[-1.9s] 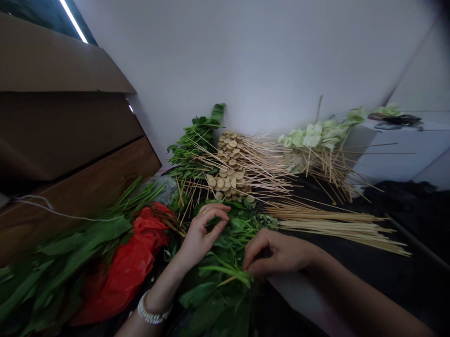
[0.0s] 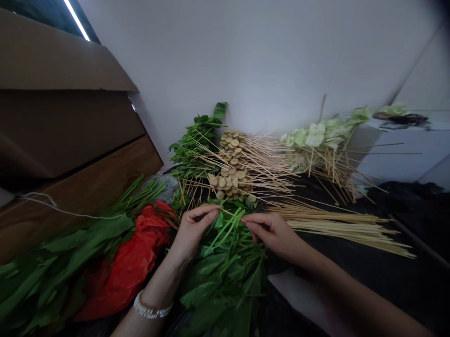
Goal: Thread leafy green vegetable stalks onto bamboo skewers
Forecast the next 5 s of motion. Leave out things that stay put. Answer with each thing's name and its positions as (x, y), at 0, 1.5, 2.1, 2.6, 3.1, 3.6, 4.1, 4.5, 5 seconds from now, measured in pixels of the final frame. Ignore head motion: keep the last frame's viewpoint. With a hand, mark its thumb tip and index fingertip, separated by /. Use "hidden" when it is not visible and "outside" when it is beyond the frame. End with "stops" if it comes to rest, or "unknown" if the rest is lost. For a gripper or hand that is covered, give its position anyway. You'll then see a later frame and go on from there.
bamboo skewer with leafy greens: (237, 217) (239, 276) (239, 257) (235, 217) (235, 217) (235, 217) (235, 217) (234, 220) (234, 221)
leafy green stalk: hidden hidden (218, 210) (211, 226) (211, 226) (212, 227) (212, 228) (213, 231) (213, 235)
left hand: (219, 212)/(218, 208) (217, 209)/(224, 211) (215, 211)/(219, 209) (219, 210)/(218, 208) (218, 210)/(218, 209) (220, 211)/(219, 207) (220, 211)/(219, 209) (222, 214)/(220, 217) (221, 215)/(223, 215)
right hand: (246, 224)/(236, 224) (250, 273)/(243, 273) (248, 262)/(242, 260) (245, 225)/(236, 224) (245, 225)/(237, 224) (245, 225)/(236, 224) (245, 225)/(236, 224) (244, 227)/(236, 226) (244, 230)/(236, 229)

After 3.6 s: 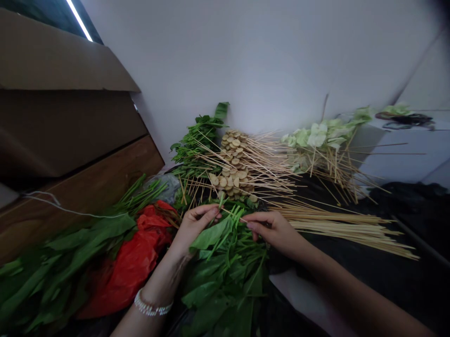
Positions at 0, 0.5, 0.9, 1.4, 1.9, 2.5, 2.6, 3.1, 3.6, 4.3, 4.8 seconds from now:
bamboo skewer with leafy greens: (237, 217) (237, 217) (236, 220) (235, 221) (238, 292) (240, 299) (240, 298) (237, 228) (236, 218) (237, 218) (235, 221)
leafy green stalk: hidden hidden hidden hidden hidden hidden hidden (211, 212) (217, 219) (218, 219) (220, 224)
left hand: (221, 210)/(220, 207) (222, 211)/(221, 209) (224, 213)/(222, 217) (223, 215)/(225, 215) (223, 214)/(226, 210) (233, 224)/(243, 218) (228, 218)/(233, 211) (211, 206)/(207, 200) (219, 210)/(219, 206) (220, 211)/(221, 208) (224, 215)/(224, 215)
right hand: (246, 225)/(238, 224) (246, 225)/(238, 224) (246, 227)/(237, 225) (246, 229)/(238, 229) (254, 287)/(242, 284) (254, 290)/(242, 291) (254, 290)/(241, 290) (247, 236)/(239, 236) (247, 225)/(238, 224) (246, 226)/(239, 225) (245, 228)/(238, 229)

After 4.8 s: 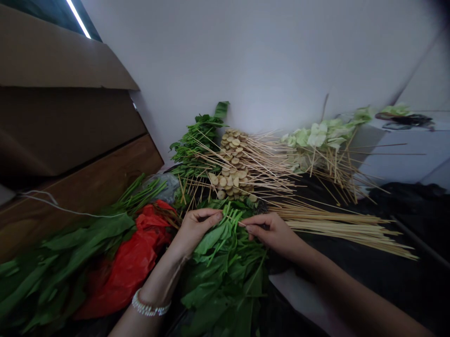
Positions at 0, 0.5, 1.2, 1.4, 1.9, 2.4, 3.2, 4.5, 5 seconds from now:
bamboo skewer with leafy greens: (235, 221) (237, 244) (231, 261) (233, 252) (236, 219) (236, 218) (236, 219) stops
leafy green stalk: hidden hidden (214, 205) (209, 205) (215, 219) (215, 221) (217, 222) hidden hidden
left hand: (224, 215)/(223, 214) (208, 201)/(217, 207) (211, 210)/(214, 200) (210, 206)/(210, 201) (219, 210)/(220, 202) (220, 210)/(220, 207) (221, 212)/(222, 210) (226, 218)/(224, 218) (226, 220)/(225, 220)
right hand: (245, 228)/(238, 229) (246, 249)/(238, 248) (246, 263)/(237, 263) (245, 256)/(237, 256) (245, 227)/(238, 226) (245, 227)/(237, 226) (244, 228)/(237, 227) (244, 226)/(236, 227) (245, 227)/(236, 230)

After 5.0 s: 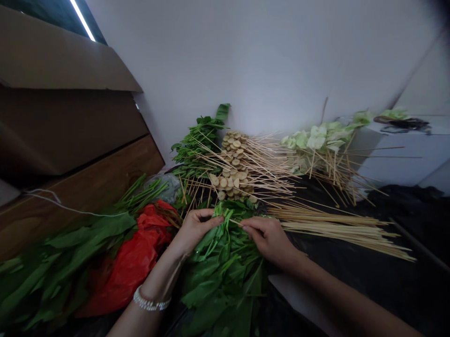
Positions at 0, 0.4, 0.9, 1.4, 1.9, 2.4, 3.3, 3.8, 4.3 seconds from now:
bamboo skewer with leafy greens: (233, 221) (233, 219) (243, 194) (217, 112) (214, 127) (218, 135) stops
left hand: (227, 220)/(226, 220) (231, 225)/(229, 209) (178, 196)/(194, 187) (204, 199)/(208, 192) (207, 201)/(209, 196) (215, 204)/(215, 198) (239, 232)/(239, 229) (238, 239)/(248, 239) (238, 229)/(233, 238)
right hand: (245, 228)/(236, 231) (245, 225)/(238, 227) (273, 201)/(260, 204) (230, 126)/(223, 124) (216, 131)/(217, 135) (234, 145)/(234, 149) (298, 216)/(292, 219) (290, 212)/(288, 217) (262, 215)/(260, 218)

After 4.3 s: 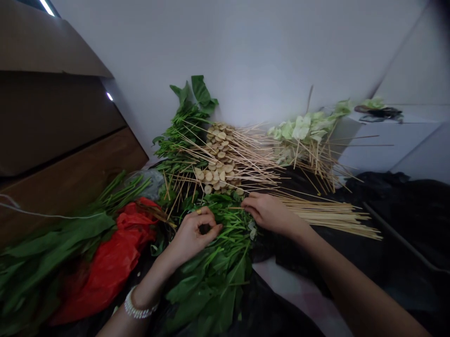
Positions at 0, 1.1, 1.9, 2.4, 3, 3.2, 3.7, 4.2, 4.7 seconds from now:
bamboo skewer: (252, 210) (241, 224) (247, 214) (238, 231) (260, 212) (260, 212) (270, 219) (273, 216) (275, 216)
short green stem piece: hidden hidden hidden hidden hidden hidden (201, 207) (210, 212) hidden
left hand: (221, 224)/(216, 233) (223, 233)/(226, 229) (212, 215)/(214, 210) (221, 224)/(222, 211) (228, 240)/(227, 238) (218, 223)/(218, 223) (200, 205)/(201, 196) (212, 216)/(213, 211) (220, 242)/(220, 240)
right hand: (246, 208)/(244, 212) (241, 225)/(243, 229) (243, 203)/(240, 204) (233, 219)/(229, 217) (235, 210)/(242, 209) (233, 209)/(240, 206) (238, 211)/(229, 203) (243, 208)/(232, 199) (243, 208)/(233, 198)

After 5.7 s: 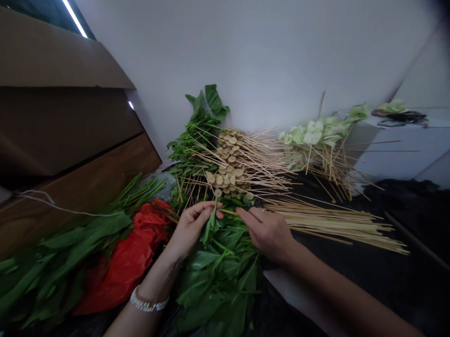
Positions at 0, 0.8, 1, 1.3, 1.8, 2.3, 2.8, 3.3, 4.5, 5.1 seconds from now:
bamboo skewer: (281, 226) (281, 231) (281, 231) (280, 233) (277, 237) (268, 233) (286, 208) (289, 212) (289, 211) (272, 221)
small-leafed green stalk: (212, 223) (214, 226) (215, 224) (214, 227) (215, 229) (213, 227) (238, 192) (237, 195) (236, 197) (225, 224)
broad-leafed green stalk: hidden hidden hidden hidden hidden hidden hidden (231, 241) (206, 216) (206, 223)
left hand: (214, 208)/(220, 205) (218, 210)/(223, 208) (217, 209)/(217, 207) (219, 211)/(217, 212) (221, 213)/(220, 214) (220, 213)/(219, 214) (223, 213)/(223, 208) (236, 234)/(241, 233) (200, 199)/(201, 198) (206, 203)/(206, 199)
right hand: (248, 221)/(237, 211) (246, 223)/(235, 215) (246, 223)/(235, 216) (244, 225)/(234, 217) (242, 226)/(232, 221) (237, 226)/(230, 222) (263, 198)/(255, 193) (260, 199)/(253, 195) (263, 198)/(254, 194) (248, 217)/(239, 211)

